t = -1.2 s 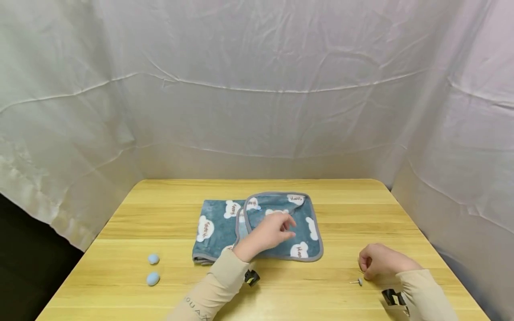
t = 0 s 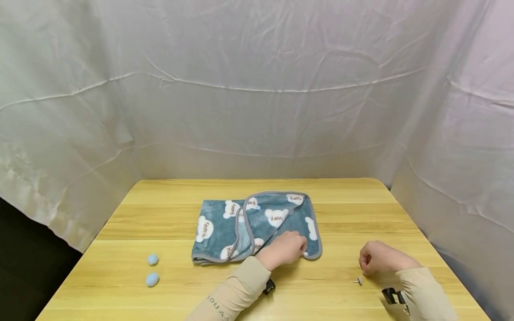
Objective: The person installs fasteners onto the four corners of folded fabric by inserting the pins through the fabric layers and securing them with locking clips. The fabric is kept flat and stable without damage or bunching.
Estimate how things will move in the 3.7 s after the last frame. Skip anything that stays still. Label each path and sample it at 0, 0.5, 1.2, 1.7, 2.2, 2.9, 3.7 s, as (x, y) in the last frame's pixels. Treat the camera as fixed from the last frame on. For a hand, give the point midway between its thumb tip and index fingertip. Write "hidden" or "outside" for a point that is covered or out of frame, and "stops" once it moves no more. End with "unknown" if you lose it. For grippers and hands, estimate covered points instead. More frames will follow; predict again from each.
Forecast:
small fastener pin: hidden hidden (306, 218) (295, 217) hidden hidden hidden
left hand: (304, 251) (300, 232) (284, 211) (287, 211) (291, 213) (295, 218) unknown
right hand: (368, 272) (349, 250) (307, 220) (298, 219) stops

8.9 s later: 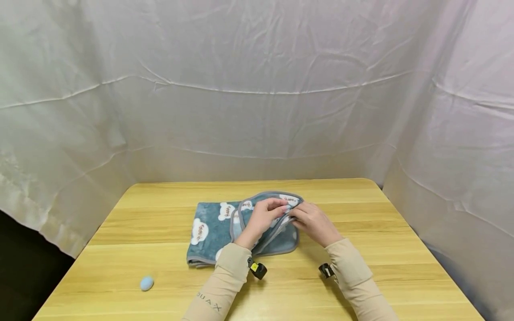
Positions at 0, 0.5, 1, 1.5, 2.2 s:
left hand: (288, 205) (290, 208) (287, 204) (291, 219) unknown

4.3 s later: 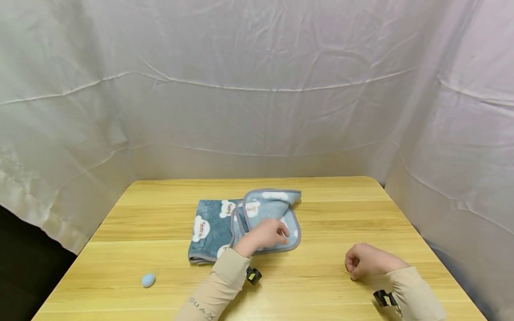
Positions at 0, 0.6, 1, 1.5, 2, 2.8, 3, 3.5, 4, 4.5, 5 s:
small fastener pin: hidden hidden hidden (306, 225) (285, 220) hidden hidden hidden hidden hidden hidden
left hand: (289, 239) (288, 251) (288, 243) (283, 220) (279, 214) (283, 219) (284, 222) (274, 223) (231, 232) (186, 251) (160, 275)
right hand: (355, 275) (353, 270) (338, 250) (307, 228) (287, 222) stops

